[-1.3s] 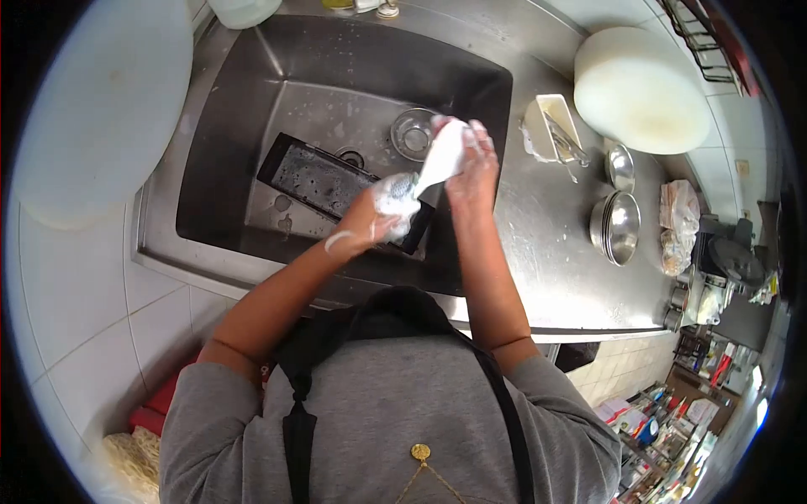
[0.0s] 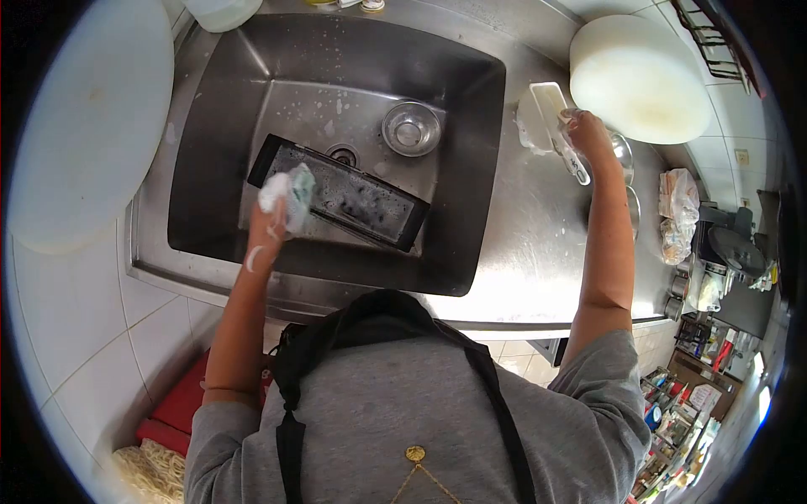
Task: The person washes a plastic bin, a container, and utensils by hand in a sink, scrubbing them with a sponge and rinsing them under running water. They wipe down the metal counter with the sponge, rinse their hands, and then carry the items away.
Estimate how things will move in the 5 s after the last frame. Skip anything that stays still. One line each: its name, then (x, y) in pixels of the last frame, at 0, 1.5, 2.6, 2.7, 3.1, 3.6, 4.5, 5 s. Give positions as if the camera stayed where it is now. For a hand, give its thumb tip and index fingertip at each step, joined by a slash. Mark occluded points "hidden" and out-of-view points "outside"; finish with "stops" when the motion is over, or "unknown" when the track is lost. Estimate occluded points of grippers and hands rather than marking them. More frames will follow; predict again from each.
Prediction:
soapy green sponge: (294, 195) (257, 192) (287, 172) (296, 169) (365, 165) (342, 163) (479, 199) (438, 168)
white plastic rice paddle: (567, 151) (564, 195) stops
metal spoon: hidden hidden (323, 184) (330, 184) (391, 173) (407, 188) (529, 212) (529, 212)
metal spoon: hidden hidden (325, 187) (333, 189) (400, 179) (436, 198) (478, 218) (453, 202)
left hand: (280, 194)/(283, 181) (263, 202)/(252, 185) (298, 173)/(298, 160) (305, 169)/(308, 158) (381, 192)/(363, 156) (359, 165)/(362, 150) (493, 211)/(494, 187) (441, 185)/(445, 170)
right hand: (570, 128)/(566, 115) (362, 211)/(359, 205) (317, 199)/(317, 209) (328, 204)/(332, 213) (382, 190)/(380, 194) (426, 213)/(430, 219) (481, 227)/(480, 221) (448, 210)/(444, 204)

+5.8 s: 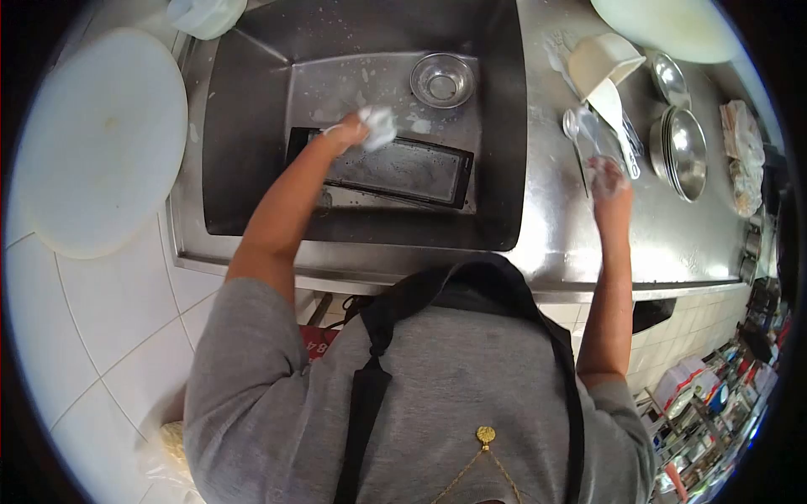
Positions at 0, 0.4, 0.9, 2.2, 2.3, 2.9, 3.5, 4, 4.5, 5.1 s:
soapy green sponge: (377, 126) (369, 164) (385, 180) (273, 124) (316, 134) (297, 121) (256, 123) (305, 123) (242, 136) (149, 92)
metal spoon: (594, 145) (589, 164) stops
long black plastic bin: (385, 168) (385, 168) (385, 168) (387, 171) (382, 169) (410, 144) (396, 121) (410, 93) (416, 95) (354, 79)
left hand: (375, 128)/(381, 121) (401, 171)/(394, 171) (383, 194)/(389, 178) (281, 116)/(279, 112) (325, 134)/(323, 127) (304, 122)/(292, 102) (270, 132)/(270, 105) (330, 127)/(294, 116) (244, 132)/(237, 126) (127, 92)/(145, 65)
right hand: (597, 167)/(591, 164) (625, 192)/(619, 177) (505, 173)/(490, 158) (465, 116)/(446, 140) (432, 116)/(428, 135) (373, 79)/(361, 106) (350, 51)/(332, 81) (496, 89)/(447, 79) (567, 139)/(516, 108) (451, 72)/(433, 105)

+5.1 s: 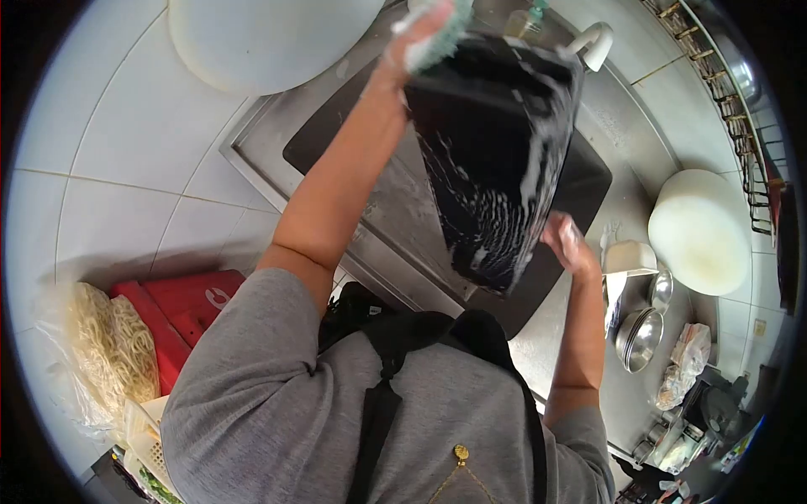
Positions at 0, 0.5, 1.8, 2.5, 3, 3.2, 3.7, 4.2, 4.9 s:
soapy green sponge: (436, 35) (517, 178) (491, 158) (383, 110) (355, 103) (441, 121) (424, 95) (538, 228) (432, 78)
long black plastic bin: (492, 157) (476, 167) (553, 189) (531, 199) (496, 200) (509, 203) (521, 204) (511, 196) (506, 195)
left hand: (431, 13)/(454, 16) (506, 206)/(548, 185) (484, 145)/(496, 129) (381, 91)/(399, 92) (373, 87)/(363, 85) (449, 105)/(432, 106) (442, 111)/(435, 108) (553, 222)/(563, 235) (448, 71)/(451, 72)
right hand: (577, 223)/(540, 224) (559, 163)/(512, 151) (632, 269)/(633, 257) (714, 295)/(695, 257) (607, 279)/(602, 267) (587, 261)/(586, 253) (590, 292)/(607, 268) (567, 214)/(575, 235) (548, 297)/(546, 296)

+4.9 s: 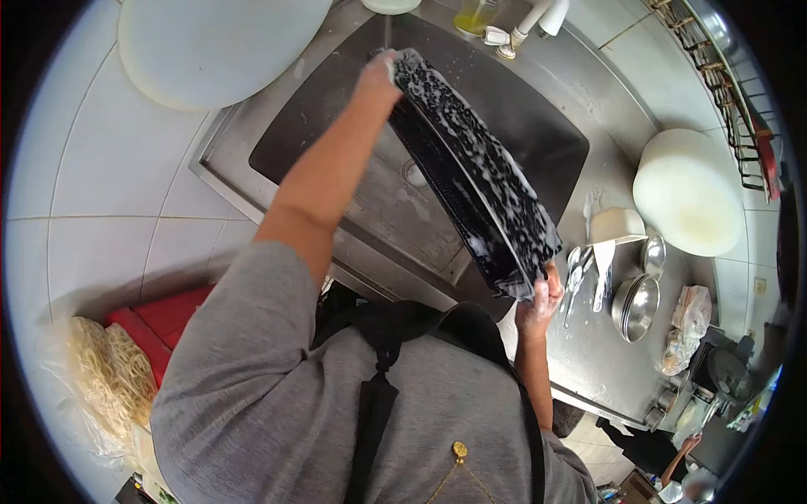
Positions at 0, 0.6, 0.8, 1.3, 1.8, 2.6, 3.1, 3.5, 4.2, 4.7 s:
soapy green sponge: (388, 66) (502, 219) (485, 204) (498, 162) (407, 149) (389, 204) (414, 146) (518, 162) (463, 185) (430, 111)
long black plastic bin: (473, 174) (462, 183) (441, 196) (502, 210) (532, 156) (481, 182) (406, 183) stops
long clear plastic lid: (397, 208) (397, 208) (397, 208) (397, 208) (397, 208) (409, 191) (418, 178) (416, 147) (446, 163) (448, 177)
left hand: (404, 57)/(408, 57) (520, 229)/(514, 222) (494, 172)/(511, 184) (510, 179)/(515, 155) (413, 144)/(414, 142) (383, 216)/(389, 210) (411, 154)/(416, 151) (524, 165)/(521, 143) (461, 222)/(494, 189) (425, 135)/(430, 125)
right hand: (529, 275)/(527, 274) (527, 160)/(531, 162) (522, 184)/(516, 190) (591, 217)/(578, 214) (603, 238)/(599, 243) (532, 193)/(528, 202) (499, 206)/(481, 205) (513, 216)/(501, 181) (543, 247)/(536, 203) (577, 221)/(578, 205)

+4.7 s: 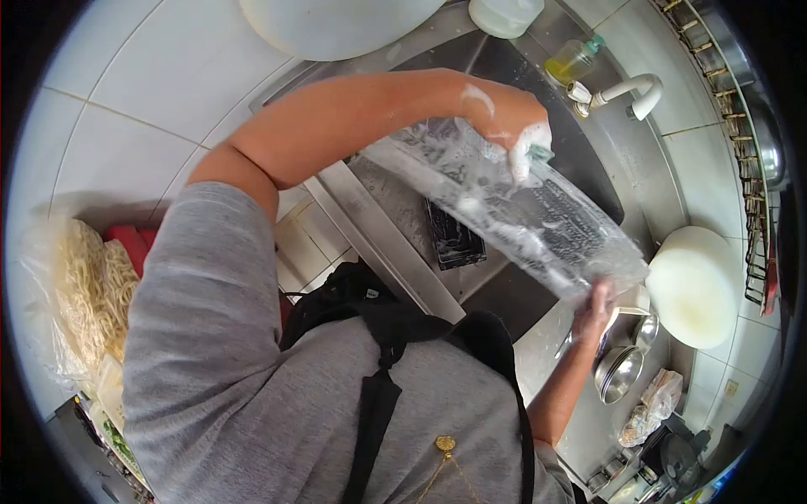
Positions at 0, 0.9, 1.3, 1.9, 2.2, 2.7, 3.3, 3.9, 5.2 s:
soapy green sponge: (532, 151) (461, 227) (439, 151) (460, 187) (346, 108) (391, 174) (466, 132) (415, 175) (518, 163)
long clear plastic lid: (504, 208) (414, 179) (443, 182) (393, 192) (408, 184) (404, 173) (426, 179) (409, 190) (474, 208)
left hand: (523, 171)/(526, 162) (460, 240)/(479, 224) (430, 175)/(455, 163) (463, 208)/(469, 191) (360, 128)/(357, 108) (381, 198)/(396, 161) (476, 162)/(481, 133) (414, 200)/(416, 177) (505, 183)/(535, 169)
right hand: (604, 284)/(606, 270) (536, 243)/(525, 234) (567, 248)/(535, 239) (527, 253)/(511, 242) (515, 239)/(512, 220) (519, 242)/(544, 206) (526, 253)/(525, 245) (516, 247)/(508, 241) (521, 194)/(516, 194)

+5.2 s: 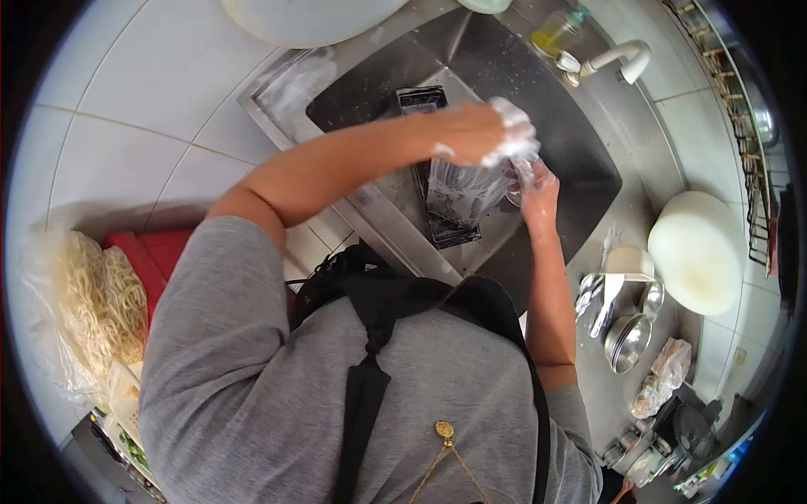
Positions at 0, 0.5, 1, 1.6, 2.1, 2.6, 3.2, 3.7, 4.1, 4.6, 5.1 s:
soapy green sponge: (511, 131) (501, 127) (531, 142) (478, 129) outside outside outside outside outside outside hidden
long clear plastic lid: (470, 180) (482, 177) (478, 177) (515, 183) (520, 185) (611, 173) (555, 115) (559, 114) (545, 143) (548, 143) (527, 123)
left hand: (500, 151)/(528, 136) (496, 143)/(509, 135) (513, 144)/(524, 136) (486, 132)/(481, 117) (560, 7)/outside (567, 70)/(570, 65) (591, 81)/(594, 81) (572, 94)/(569, 101) (590, 90)/(586, 99) (592, 91)/(585, 92) (564, 88)/(570, 88)
right hand: (516, 162)/(512, 163) (522, 163)/(518, 167) (527, 166)/(524, 167) (561, 195)/(570, 197) (561, 186)/(567, 183) (663, 197)/(657, 199) (575, 98)/(572, 90) (582, 77)/(572, 71) (591, 94)/(577, 89) (563, 120)/(571, 105) (558, 102)/(567, 101)

